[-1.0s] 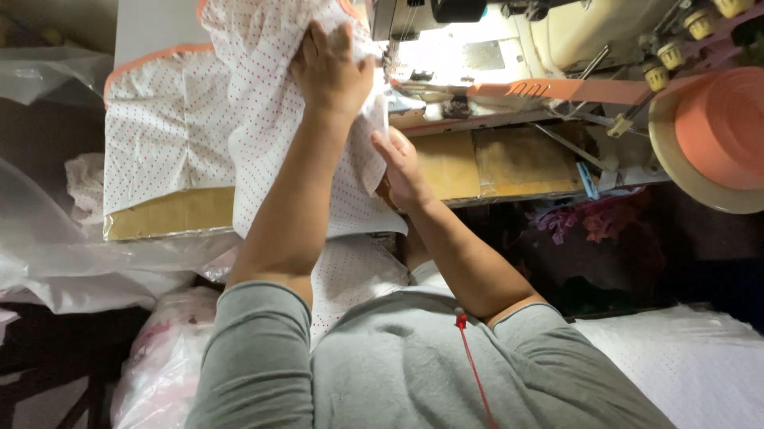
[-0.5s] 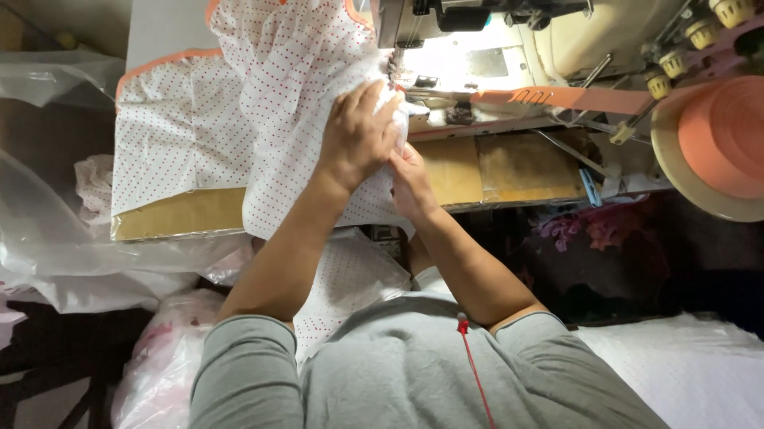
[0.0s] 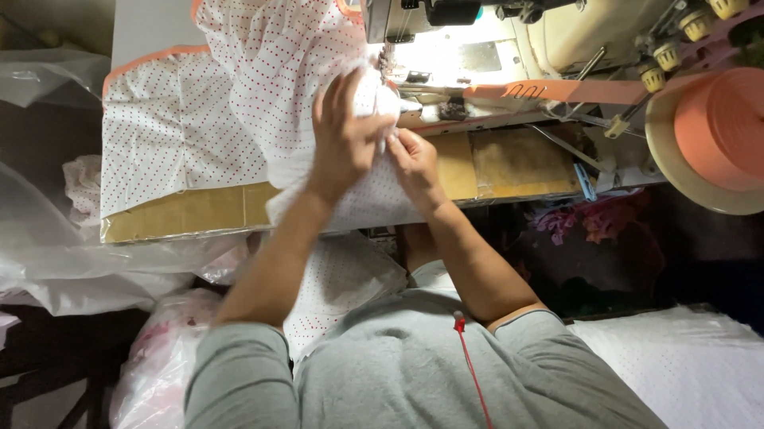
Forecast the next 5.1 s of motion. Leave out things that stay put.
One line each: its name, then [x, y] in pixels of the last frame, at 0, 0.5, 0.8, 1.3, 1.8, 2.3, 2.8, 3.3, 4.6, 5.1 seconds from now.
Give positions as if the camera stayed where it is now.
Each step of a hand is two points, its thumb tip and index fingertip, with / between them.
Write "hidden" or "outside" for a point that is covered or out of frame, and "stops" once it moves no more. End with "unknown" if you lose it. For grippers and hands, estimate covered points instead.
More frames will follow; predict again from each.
white polka-dot fabric piece: [308, 101] [301, 85] [296, 84] [269, 77] [267, 65] [265, 47] [262, 13] stops
white polka-dot fabric piece: hidden hidden hidden hidden [319, 271] [312, 270] [280, 204] [290, 162] [328, 162] [347, 141]
left hand: [379, 126]/[385, 122] [327, 99]/[340, 84] [372, 118]/[374, 90] [362, 58]/[340, 23] [300, 301]/[302, 295] [303, 314]/[305, 306] [186, 179]/[178, 184] [375, 125]/[382, 98] [390, 119]/[395, 99] [307, 119]/[325, 123]
right hand: [389, 138]/[392, 154] [383, 128]/[380, 126] [379, 131]/[375, 125] [384, 143]/[383, 153] [367, 255]/[365, 254] [332, 310]/[331, 290] [378, 156]/[377, 154] [401, 126]/[403, 128] [388, 160]/[395, 170] [398, 118]/[396, 117]

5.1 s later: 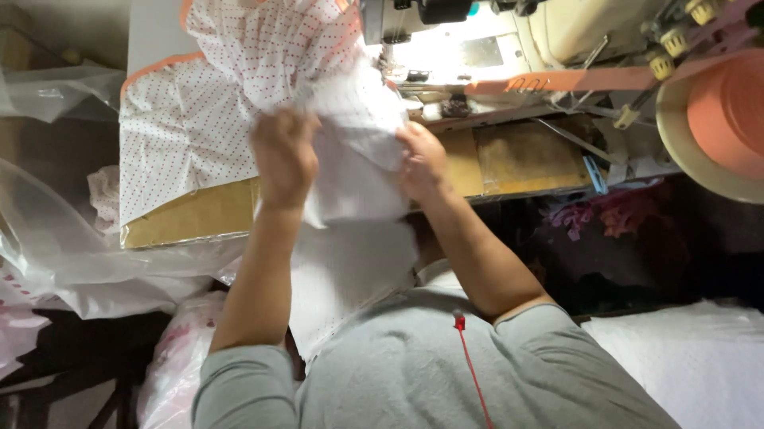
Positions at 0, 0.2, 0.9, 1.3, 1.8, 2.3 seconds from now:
white polka-dot fabric piece: [349, 149] [311, 147] [315, 127] [310, 125] [334, 121] [343, 132]
left hand: [309, 129]/[326, 132] [375, 135]/[381, 107] [364, 59]/[345, 22] [392, 125]/[390, 101] [379, 120]/[390, 109] [339, 208]/[346, 193]
right hand: [398, 124]/[397, 123] [380, 132]/[379, 125] [384, 140]/[399, 158] [373, 145]/[368, 144] [381, 144]/[380, 152] [398, 150]/[398, 151]

